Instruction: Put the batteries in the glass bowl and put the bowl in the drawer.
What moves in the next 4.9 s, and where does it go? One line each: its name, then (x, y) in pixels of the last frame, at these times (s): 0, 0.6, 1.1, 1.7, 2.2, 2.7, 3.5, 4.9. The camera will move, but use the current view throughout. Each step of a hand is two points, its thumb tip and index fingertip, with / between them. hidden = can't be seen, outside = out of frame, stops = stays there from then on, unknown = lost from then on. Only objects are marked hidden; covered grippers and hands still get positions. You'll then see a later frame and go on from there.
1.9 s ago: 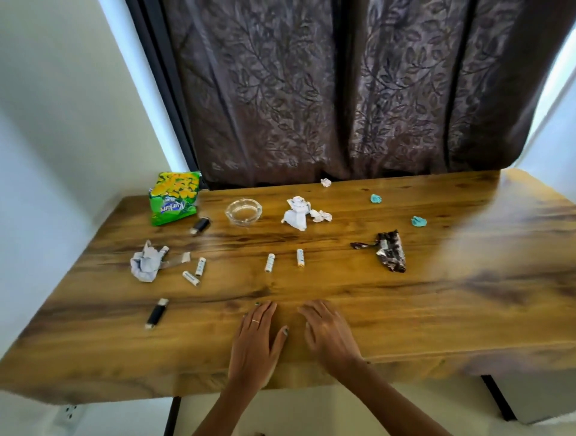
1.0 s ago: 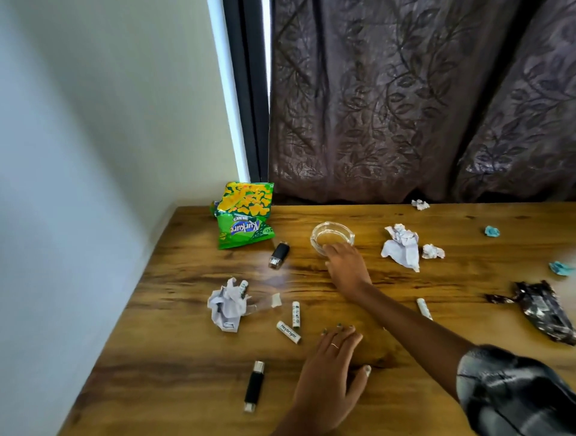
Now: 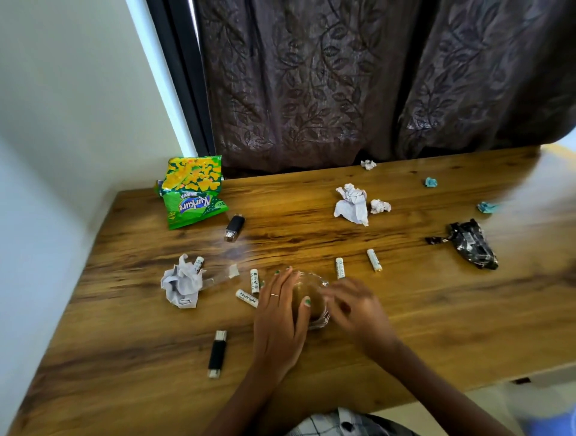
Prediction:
white battery: (374, 260) (364, 255) (273, 293) (271, 296) (238, 299) (201, 316) (207, 323) (274, 319)
white battery: (340, 268) (340, 268) (340, 268) (331, 254) (248, 292) (209, 308) (216, 317) (281, 317)
white battery: (255, 280) (255, 280) (255, 280) (255, 280) (255, 280) (255, 280) (216, 305) (282, 306)
white battery: (247, 298) (247, 298) (247, 298) (247, 298) (247, 298) (247, 298) (247, 298) (290, 301)
left hand: (304, 296)/(298, 271) (293, 278)/(294, 259) (262, 260)/(286, 253) (264, 259)/(288, 251) (233, 261)/(254, 252) (192, 274)/(213, 264) (199, 287)/(224, 275) (259, 284)/(294, 292)
right hand: (326, 298)/(316, 289) (368, 259)/(366, 239) (315, 254)/(307, 245) (327, 256)/(322, 242) (277, 248)/(269, 240) (245, 288)/(243, 263) (217, 302)/(204, 268) (291, 283)/(284, 286)

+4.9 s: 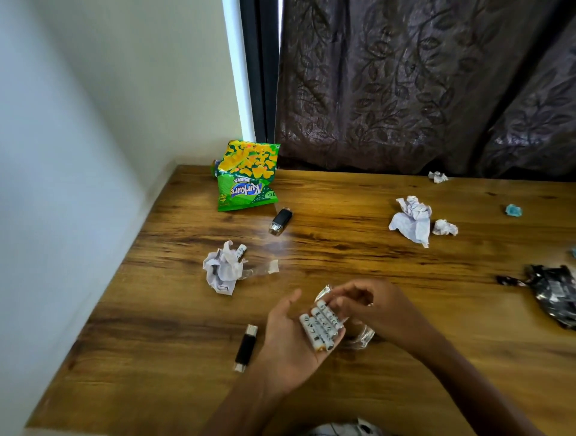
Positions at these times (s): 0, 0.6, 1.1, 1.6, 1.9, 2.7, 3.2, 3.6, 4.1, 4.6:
white battery: (311, 332) (339, 329) stops
white battery: (320, 332) (348, 327) stops
white battery: (325, 323) (354, 322) stops
white battery: (330, 315) (355, 305) (349, 310) (355, 320) (357, 318) stops
white battery: (240, 252) (240, 252) (240, 252) (240, 252) (240, 252) (240, 251) (285, 249) (350, 294) (336, 304) (337, 305)
left hand: (302, 290)/(337, 307) (328, 284)/(333, 299) (328, 308)/(331, 289) (333, 325)/(335, 294) (337, 324)/(332, 291) (361, 354)/(333, 284) (362, 353)/(330, 284) (363, 356)/(316, 279) stops
right hand: (336, 297)/(328, 299) (355, 297)/(346, 286) (349, 308)/(325, 287) (360, 309)/(325, 293) (348, 297)/(324, 290) (254, 251)/(236, 240) (292, 248)/(290, 246) (358, 293)/(353, 290) (345, 295)/(341, 291) (373, 309)/(367, 294)

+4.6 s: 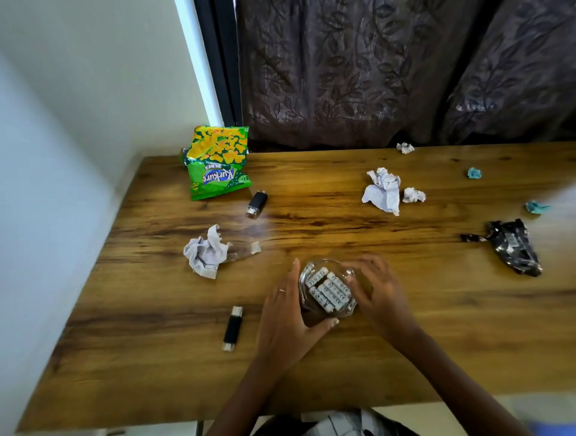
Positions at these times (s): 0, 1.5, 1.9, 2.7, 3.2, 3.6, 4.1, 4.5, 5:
clear glass bowl: (328, 288) (329, 291) (329, 291) (329, 291) (329, 291) (329, 291) (329, 291) (328, 290) (347, 328)
wooden desk drawer: hidden (297, 379) (298, 379) outside outside outside stops
left hand: (340, 320)/(296, 258) outside/(307, 397) outside/(307, 398) outside/(315, 424) outside outside (333, 352)/(301, 318) (319, 324)/(290, 288) (342, 372)/(311, 323)
right hand: (350, 276)/(344, 263) (365, 417)/(371, 409) (365, 423)/(370, 409) outside outside outside (350, 347)/(359, 300) (316, 320)/(347, 256) (330, 363)/(361, 284)

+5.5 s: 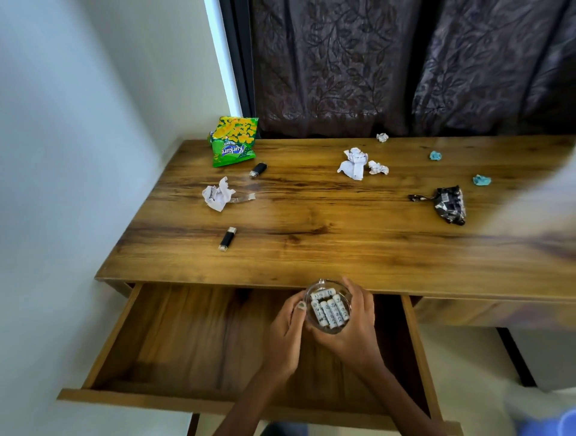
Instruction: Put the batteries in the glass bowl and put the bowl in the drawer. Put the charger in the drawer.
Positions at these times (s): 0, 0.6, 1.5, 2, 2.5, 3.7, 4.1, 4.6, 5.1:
clear glass bowl: (328, 307) (345, 363) (339, 370) (361, 375) (369, 363) hidden (348, 358) stops
white battery: (319, 313) (343, 376) hidden hidden hidden hidden hidden hidden hidden
white battery: (328, 314) (349, 375) hidden hidden hidden hidden hidden hidden hidden
white battery: (335, 312) (354, 371) hidden hidden hidden hidden hidden hidden hidden
white battery: (341, 307) (359, 368) hidden hidden hidden hidden hidden hidden hidden
white battery: (323, 294) (346, 358) hidden hidden hidden hidden hidden hidden hidden
black USB adapter with two silver ends: (228, 238) (228, 238) (228, 238) (228, 238) (228, 238) (229, 238) (207, 247) (206, 251) (218, 255)
left hand: (307, 307)/(310, 295) (337, 362)/(337, 352) (327, 361)/(327, 378) (342, 377)/(353, 374) (334, 358)/(338, 336) (193, 251)/(199, 245) (205, 235)/(221, 238) (202, 244)/(217, 239) (194, 234)/(206, 228)
right hand: (305, 330)/(343, 275) (334, 390)/(352, 330) (335, 372)/(323, 345) (352, 372)/(348, 352) (349, 358)/(350, 343) (214, 250)/(228, 219) (190, 258)/(193, 221) (233, 200)/(233, 193) (264, 179)/(251, 164)

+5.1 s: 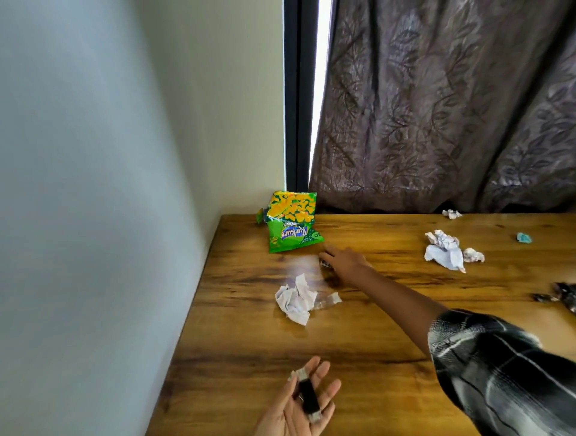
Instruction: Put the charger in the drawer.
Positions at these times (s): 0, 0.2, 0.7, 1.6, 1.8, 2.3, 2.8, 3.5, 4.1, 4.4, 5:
black USB adapter with two silver ends: (308, 395) (308, 392) (309, 394) outside outside outside outside outside outside outside outside
black USB adapter: (326, 262) (331, 262) (383, 318) outside outside outside outside outside outside outside outside
left hand: (273, 364)/(283, 348) (306, 395)/(321, 366) (301, 375)/(323, 368) outside outside outside outside outside outside outside outside
right hand: (343, 271)/(322, 250) (342, 261)/(331, 251) (379, 329)/(380, 317) outside outside outside outside outside outside outside outside

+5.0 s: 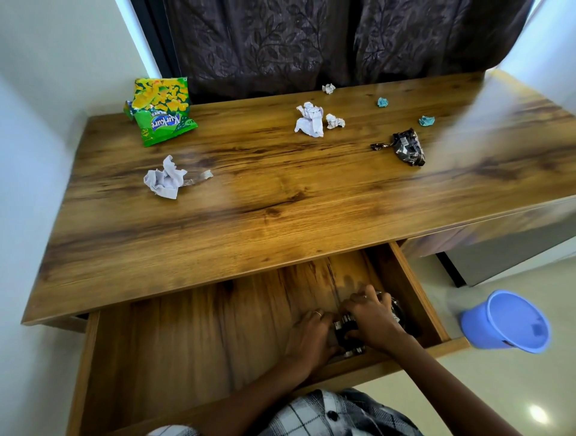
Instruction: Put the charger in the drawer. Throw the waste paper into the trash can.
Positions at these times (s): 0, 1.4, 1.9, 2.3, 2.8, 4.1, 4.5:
wooden desk drawer: (256, 340) (249, 319) (246, 291) (230, 289) (222, 286) stops
black USB adapter with two silver ends: (342, 338) (327, 301) hidden hidden hidden hidden hidden
black USB adapter: (353, 333) (337, 295) hidden hidden hidden hidden hidden
crumpled white paper: (165, 179) (165, 179) (165, 179) (165, 179) (165, 179) (188, 196) (201, 216)
left hand: (340, 344)/(335, 313) (297, 350)/(269, 291) (274, 292)/(257, 250) (268, 282)/(260, 253) (263, 281)/(258, 254) (171, 248)/(161, 232) (196, 197)/(214, 202)
right hand: (346, 328)/(340, 302) (333, 333)/(336, 295) (313, 286)/(315, 242) (310, 272)/(314, 242) (304, 283)/(305, 248) (188, 209)/(193, 195) (195, 235)/(198, 214)

